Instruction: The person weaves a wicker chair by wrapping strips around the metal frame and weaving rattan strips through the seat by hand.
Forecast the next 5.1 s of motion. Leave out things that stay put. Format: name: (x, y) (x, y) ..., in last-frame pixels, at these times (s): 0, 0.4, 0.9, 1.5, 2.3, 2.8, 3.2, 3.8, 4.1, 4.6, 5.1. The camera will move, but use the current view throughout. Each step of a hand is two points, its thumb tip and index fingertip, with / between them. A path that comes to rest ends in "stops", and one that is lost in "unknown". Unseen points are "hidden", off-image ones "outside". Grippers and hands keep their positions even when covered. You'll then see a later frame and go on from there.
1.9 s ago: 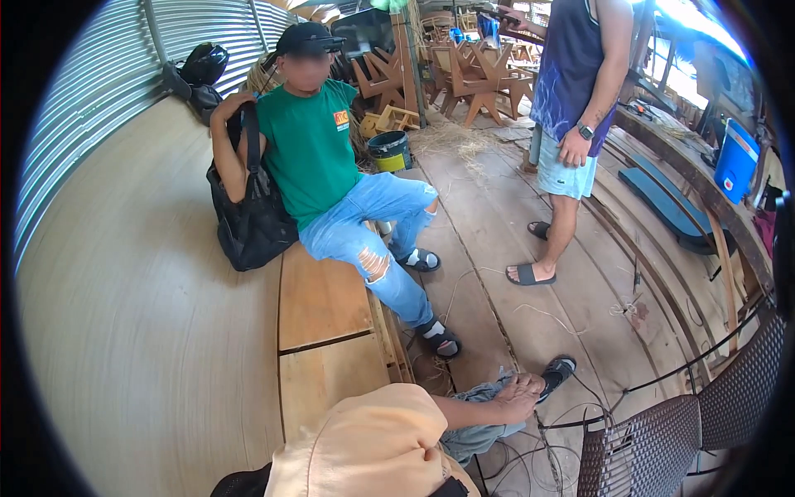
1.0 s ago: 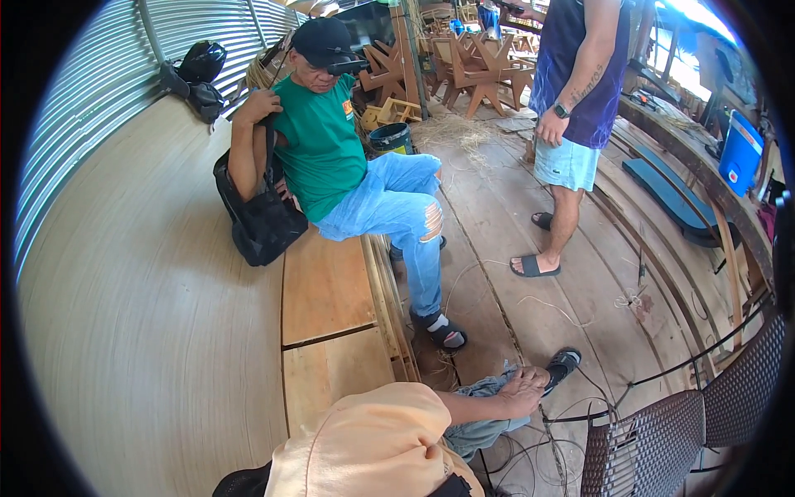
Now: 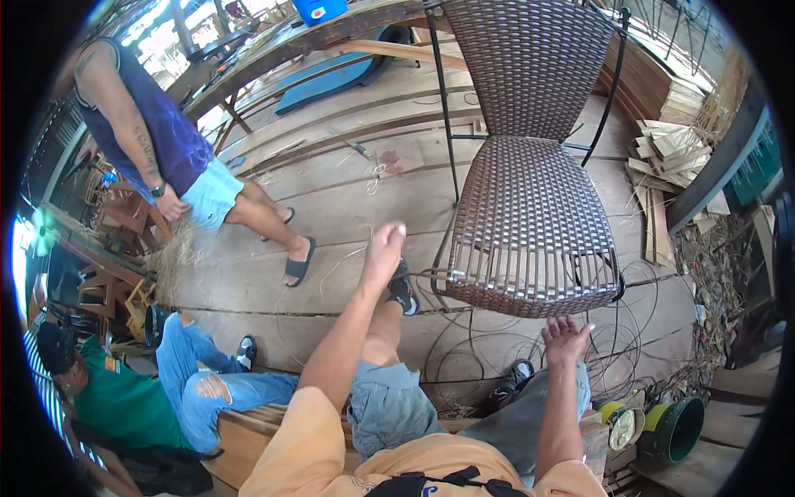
brown wicker chair with black metal frame: (528, 174) (525, 185) (508, 189) (470, 201) (480, 159) (504, 137) (500, 139) (511, 133) (513, 134) (505, 131) (501, 132)
brown rattan strip: (425, 273) (425, 273) (425, 273) (425, 273) (425, 273) (425, 273) (585, 282) (609, 259) (593, 292) (570, 272) (585, 253)
left hand: (401, 227)/(401, 227) (432, 64)/(430, 78) (399, 59)/(404, 83) (318, 128)/(336, 157) (379, 63)/(388, 93) (442, 76)/(423, 67) (602, 242)/(598, 224) (612, 240)/(617, 218) (613, 237)/(613, 227) (584, 242)/(581, 251) (583, 270)/(580, 249)
right hand: (592, 325)/(569, 315) (569, 326)/(545, 306) (587, 331)/(559, 310) (601, 289)/(587, 281) (607, 257)/(597, 252) (562, 299)/(555, 297) (575, 292)/(566, 290) (571, 291)/(572, 282) (572, 286)/(571, 284) (563, 281)/(561, 284) (557, 283)/(552, 286)

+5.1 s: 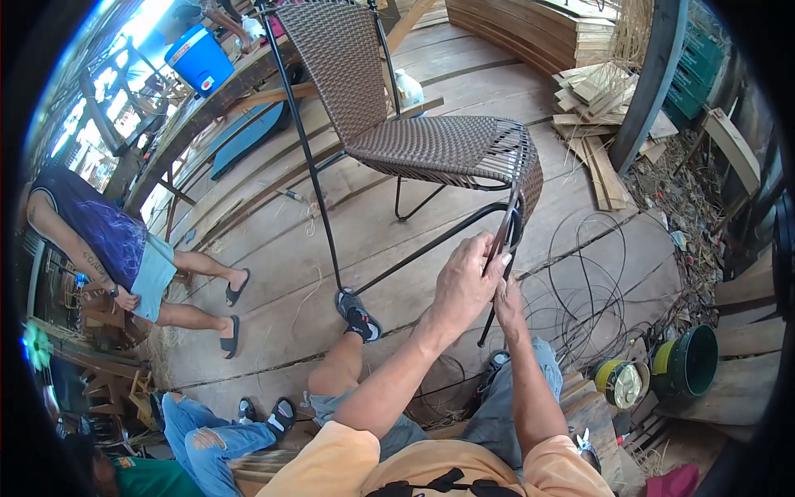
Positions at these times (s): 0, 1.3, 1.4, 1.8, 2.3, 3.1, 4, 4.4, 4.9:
brown wicker chair with black metal frame: (400, 140) (323, 219) (325, 214) (318, 212) (315, 212) (333, 206) (343, 206) (342, 207) (320, 216)
brown rattan strip: (501, 239) (495, 282) (509, 259) (522, 239) (521, 231) (484, 278) (477, 206) (471, 252) (510, 240)
left hand: (498, 260)/(488, 239) (220, 256)/(246, 267) (226, 248)/(252, 259) (228, 227)/(255, 236) (226, 228)/(255, 235) (248, 237)/(236, 232) (444, 204)/(454, 191) (443, 211)/(455, 193) (475, 236)/(474, 212)
right hand: (495, 273)/(492, 277) (495, 286)/(491, 291) (503, 269)/(495, 278) (502, 246)/(498, 258) (500, 247)/(495, 259) (484, 290)/(494, 280) (562, 212)/(526, 214) (534, 239)/(504, 257) (555, 240)/(526, 247)

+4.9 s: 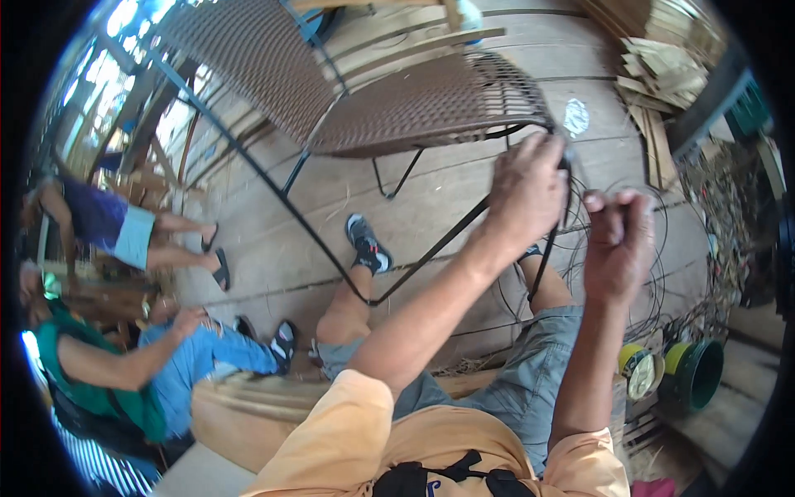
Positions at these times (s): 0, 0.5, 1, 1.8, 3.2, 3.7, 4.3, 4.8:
brown wicker chair with black metal frame: (369, 114) (357, 126) (386, 111) (400, 106) (388, 114) (375, 124) (379, 127) (392, 135)
brown rattan strip: (579, 186) (582, 182) (461, 185) (482, 185) (514, 200) (589, 197) (603, 211) (595, 221)
left hand: (556, 172)/(559, 143) (558, 184)/(567, 164) (491, 163)/(504, 176) (516, 145)/(530, 125) (495, 158)/(503, 144) (528, 139)/(531, 129) (538, 121)/(553, 125) (508, 187)/(520, 180)
right hand: (650, 201)/(621, 199) (644, 198)/(612, 190) (541, 224)/(536, 209) (529, 182)/(517, 183) (534, 157)/(522, 174) (520, 152)/(521, 145) (518, 160)/(519, 151) (544, 146)/(524, 139)

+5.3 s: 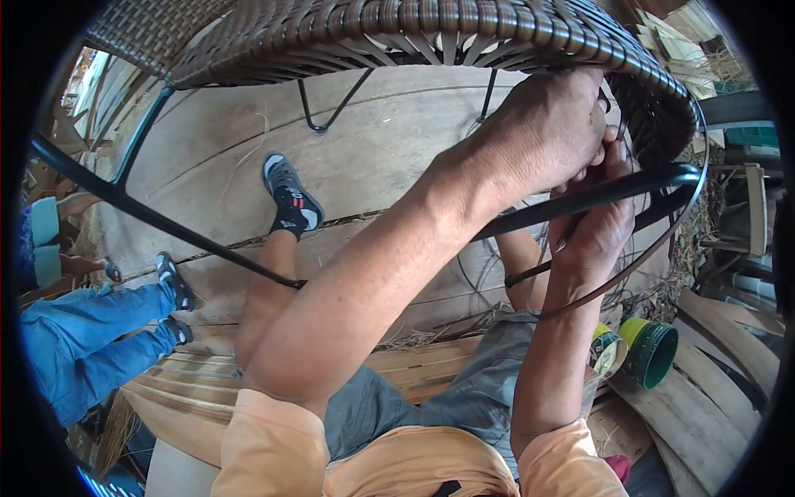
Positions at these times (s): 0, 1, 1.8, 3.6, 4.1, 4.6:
brown wicker chair with black metal frame: (298, 31) (325, 55) (333, 39) outside outside outside
brown rattan strip: (665, 236) (718, 223) (710, 239) (613, 198) (619, 195) (622, 199)
left hand: (595, 113)/(610, 86) (613, 102)/(623, 100) (610, 95)/(623, 90) (618, 89)/(614, 101) (601, 105)/(603, 98) (613, 114)/(602, 114)
right hand: (624, 151)/(606, 129) (622, 188)/(600, 166) (662, 209)/(640, 178) (597, 119)/(605, 97) (616, 141)/(604, 106) (627, 150)/(615, 115)

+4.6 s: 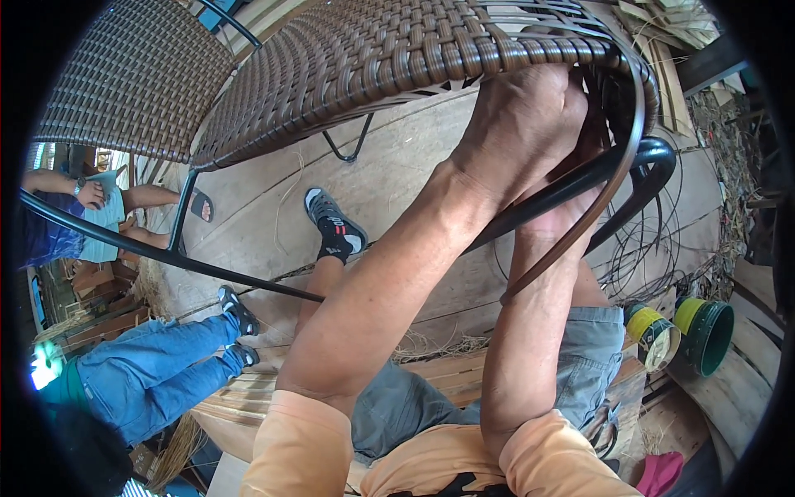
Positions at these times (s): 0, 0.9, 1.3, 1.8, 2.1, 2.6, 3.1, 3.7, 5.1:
brown wicker chair with black metal frame: (298, 77) (309, 50) (303, 59) (301, 73) (279, 62) (271, 54) (271, 61) (273, 81) (268, 64)
brown rattan strip: (611, 184) (503, 178) (544, 162) (566, 187) (560, 163) (526, 165) (531, 169) (591, 181) (536, 161)
left hand: (577, 95)/(569, 97) (536, 101)/(546, 89) (562, 114)/(559, 89) (565, 117)/(562, 89) (546, 102)/(551, 96) (548, 103)/(547, 96) (543, 120)/(550, 96) (540, 103)/(555, 96) (537, 127)/(549, 90)
right hand: (608, 127)/(586, 93) (541, 148)/(527, 143) (559, 134)/(556, 126) (582, 116)/(548, 87) (585, 121)/(539, 79) (538, 97)/(523, 74) (535, 106)/(529, 85) (556, 105)/(556, 79) (527, 124)/(561, 95)

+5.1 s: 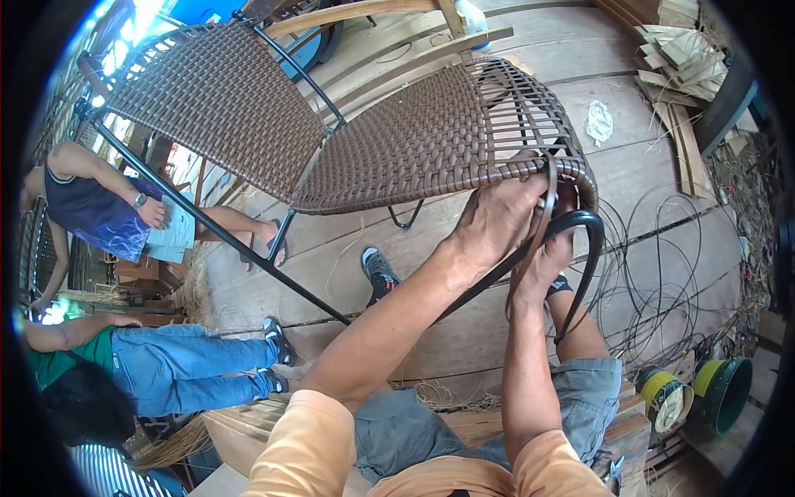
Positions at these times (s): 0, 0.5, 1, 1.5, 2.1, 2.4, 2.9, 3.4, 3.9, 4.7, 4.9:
brown rattan strip: (539, 234) (549, 233) (550, 234) (543, 241) (545, 237) (553, 229) (569, 230) (583, 227) (589, 227) (583, 230) (594, 223)
left hand: (539, 209)/(548, 181) (552, 197)/(546, 159) (541, 195)/(540, 177) (529, 197)/(539, 178) (533, 195)/(535, 183) (539, 192)/(538, 176) (545, 176)/(546, 184) (537, 179)/(552, 165) (554, 165)/(559, 172) (555, 181)/(562, 175) (554, 173)/(563, 167)
right hand: (534, 207)/(562, 182) (553, 186)/(551, 168) (554, 183)/(550, 169) (539, 185)/(539, 170) (528, 185)/(541, 166) (528, 181)/(528, 167) (541, 190)/(537, 177) (538, 191)/(531, 181) (546, 195)/(537, 192) (525, 183)/(535, 169) (520, 183)/(532, 171)

